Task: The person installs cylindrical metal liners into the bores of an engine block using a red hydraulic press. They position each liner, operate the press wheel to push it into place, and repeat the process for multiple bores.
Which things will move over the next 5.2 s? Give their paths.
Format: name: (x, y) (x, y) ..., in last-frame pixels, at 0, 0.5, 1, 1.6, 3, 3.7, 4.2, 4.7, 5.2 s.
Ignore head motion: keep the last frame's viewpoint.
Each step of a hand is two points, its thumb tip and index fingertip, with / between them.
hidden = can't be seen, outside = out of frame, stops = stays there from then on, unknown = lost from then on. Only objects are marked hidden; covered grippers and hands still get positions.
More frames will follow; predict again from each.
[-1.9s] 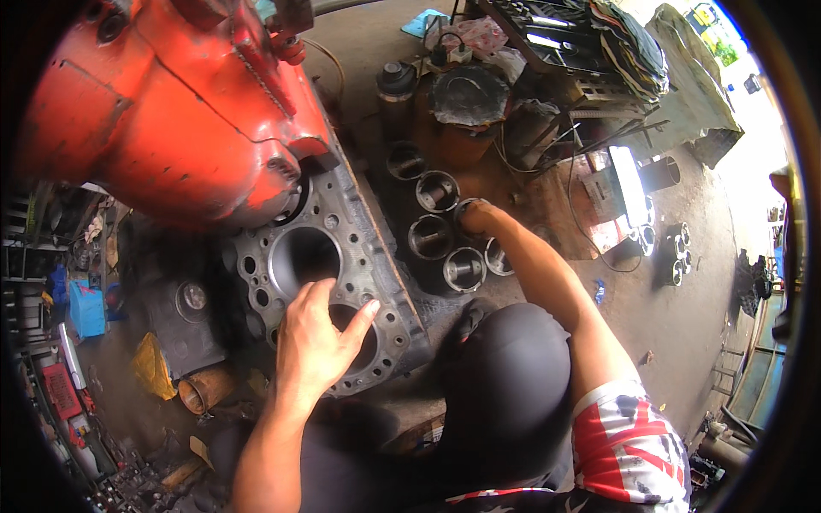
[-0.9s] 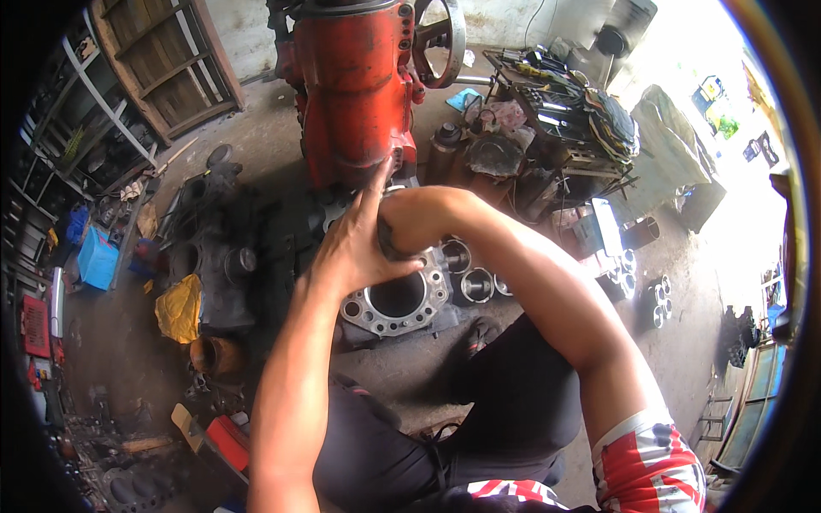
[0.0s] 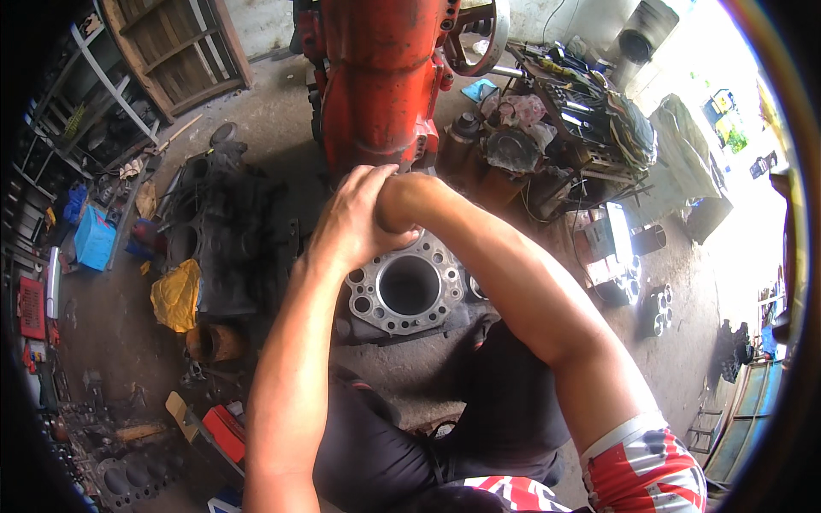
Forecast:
left hand: (406, 233)/(392, 164) (405, 242)/(390, 179) (401, 249)/(390, 191) (399, 250)/(389, 193) (412, 238)/(369, 182) (428, 316)/(413, 234) (419, 316)/(405, 244) (418, 309)/(410, 251) (436, 306)/(426, 223)
right hand: (404, 232)/(394, 229) (398, 235)/(393, 235) (393, 242)/(389, 242) (389, 246)/(387, 246) (412, 237)/(401, 229) (425, 302)/(431, 302) (422, 301)/(412, 299) (416, 304)/(404, 301) (442, 294)/(433, 286)

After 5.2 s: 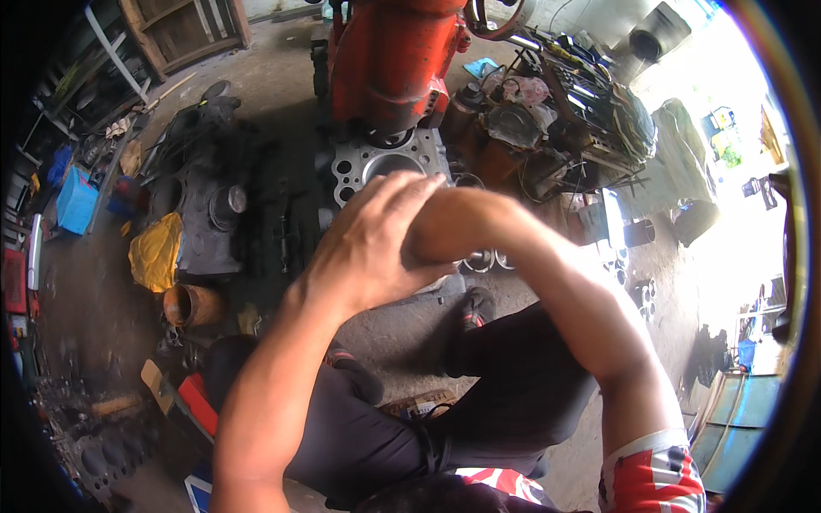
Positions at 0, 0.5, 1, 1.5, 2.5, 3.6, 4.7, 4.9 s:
silver metal piston: hidden (518, 204) (500, 206) stops
silver metal piston: (505, 260) (505, 260) (505, 260) (503, 250) (431, 271) hidden (531, 255) (517, 275)
left hand: (440, 265)/(438, 174) (388, 213)/(381, 155) (403, 216)/(402, 176) (414, 216)/(420, 187) (436, 289)/(431, 162) (402, 275)/(415, 192) (374, 210)/(378, 173) (375, 213)/(378, 181)
right hand: (441, 257)/(430, 248) (525, 219)/(523, 208) (499, 218)/(496, 217) (496, 266)/(493, 263) (417, 258)/(416, 255) (406, 268)/(395, 267) (522, 268)/(521, 263) (509, 282)/(506, 280)

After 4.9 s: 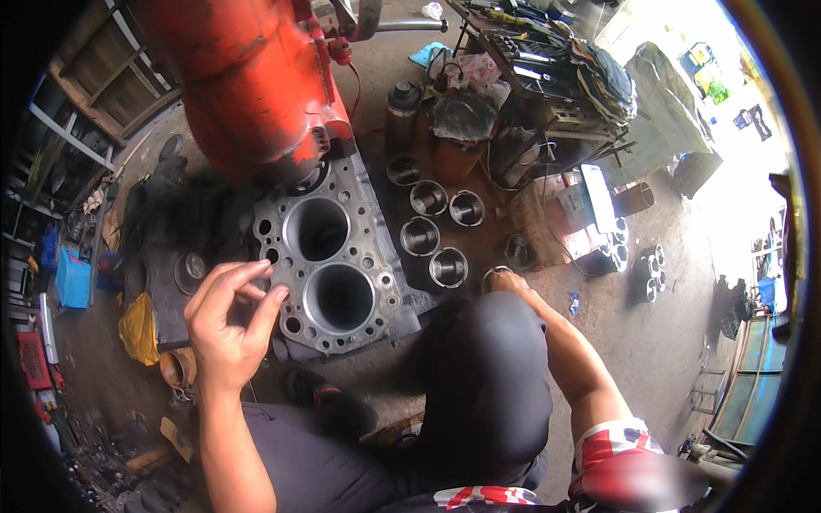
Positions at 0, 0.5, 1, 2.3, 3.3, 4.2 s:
silver metal piston: (403, 169) (402, 168) (384, 168) (335, 310) hidden hidden
left hand: (276, 291)/(265, 263) (287, 270)/(280, 244) (259, 256)/(250, 233) (378, 336)/(321, 200) (350, 323)/(327, 246) (348, 322)/(328, 247)
right hand: (492, 286)/(490, 284) (407, 195)/(404, 190) (384, 183)/(386, 188) (364, 312)/(373, 303) (351, 302)/(336, 290) (352, 298)/(344, 291)

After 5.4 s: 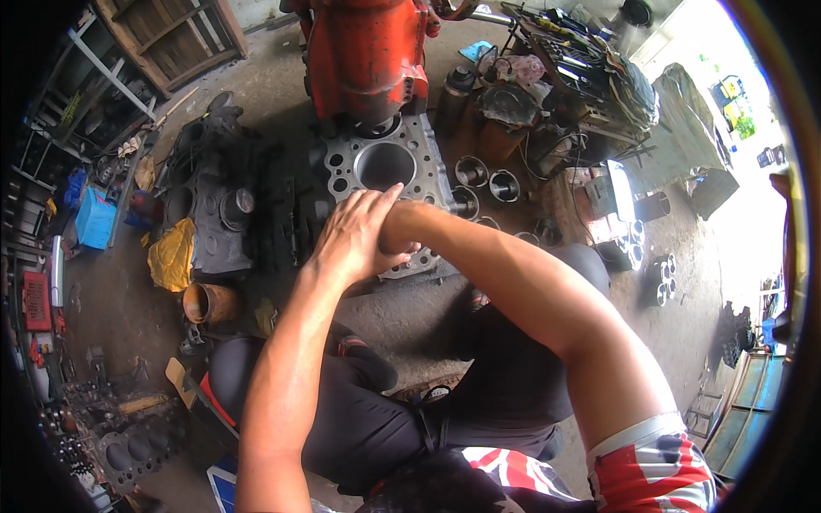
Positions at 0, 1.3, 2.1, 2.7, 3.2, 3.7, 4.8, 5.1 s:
silver metal piston: (471, 172) (471, 172) (466, 177) (490, 147) (444, 215) (384, 222) hidden hidden
left hand: (400, 257)/(398, 183) (383, 196)/(339, 123) (409, 183)/(382, 134) (407, 191)/(391, 143) (466, 249)/(452, 130) (411, 247)/(390, 148) (403, 256)/(403, 183) (411, 254)/(400, 165)
right hand: (397, 249)/(391, 245) (457, 149)/(456, 149) (478, 193)/(476, 193) (505, 152)/(491, 155) (455, 217)/(454, 218) (406, 236)/(405, 235) (398, 252)/(392, 247) (408, 248)/(399, 243)

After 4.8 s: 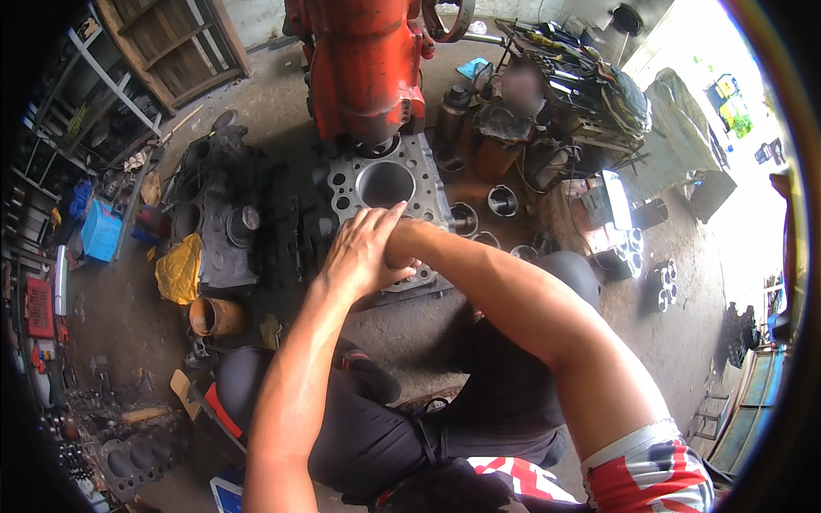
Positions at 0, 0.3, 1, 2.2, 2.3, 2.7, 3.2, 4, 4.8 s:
silver metal piston: hidden hidden hidden (484, 177) (479, 182) (462, 187) stops
silver metal piston: (463, 219) (463, 219) (463, 219) (463, 219) (463, 219) (463, 219) (460, 217) (486, 177) (393, 243)
left hand: (404, 271)/(402, 200) (411, 268)/(399, 183) (406, 270)/(395, 201) (381, 216)/(344, 150) (387, 217)/(345, 149) (405, 227)/(369, 157) (398, 226)/(359, 161) (449, 229)/(425, 129) (414, 260)/(394, 171)
right hand: (400, 267)/(393, 262) (409, 263)/(401, 258) (396, 259)/(394, 257) (489, 191)/(485, 188) (481, 193)/(479, 191) (467, 201)/(462, 199) (454, 240)/(454, 240) (509, 179)/(494, 180) (401, 249)/(404, 244)

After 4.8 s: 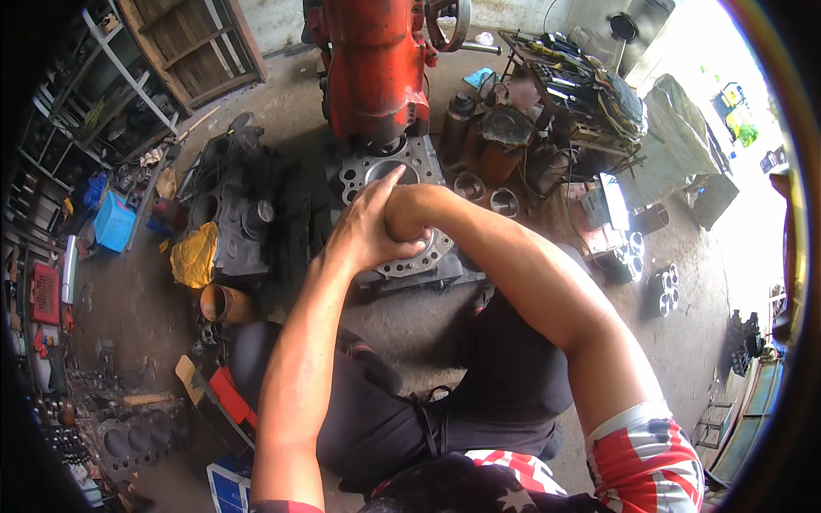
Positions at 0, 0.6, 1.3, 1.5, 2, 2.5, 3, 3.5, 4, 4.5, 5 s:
silver metal piston: (523, 255) (523, 255) (523, 255) (523, 255) (523, 255) (523, 255) (523, 255) (523, 255) (523, 255) (517, 258) (501, 244)
silver metal piston: (398, 231) hidden hidden hidden (481, 165) (464, 212) (463, 218) (466, 205) stops
left hand: (416, 248)/(399, 166) (409, 254)/(402, 186) (411, 261)/(404, 196) (414, 259)/(404, 187) (282, 170)/(231, 125) (293, 167)/(264, 128) (313, 165)/(283, 125) (300, 178)/(282, 143) (304, 191)/(296, 160) (257, 270)/(249, 246) (257, 269)/(249, 248)
right hand: (405, 241)/(409, 237) (406, 256)/(404, 256) (394, 256)/(392, 256) (397, 247)/(395, 249) (511, 177)/(491, 164) (468, 225)/(466, 223) (463, 232)/(463, 233) (481, 238)/(491, 233) (483, 253)/(482, 250) (517, 281)/(517, 247) (509, 232)/(511, 213)

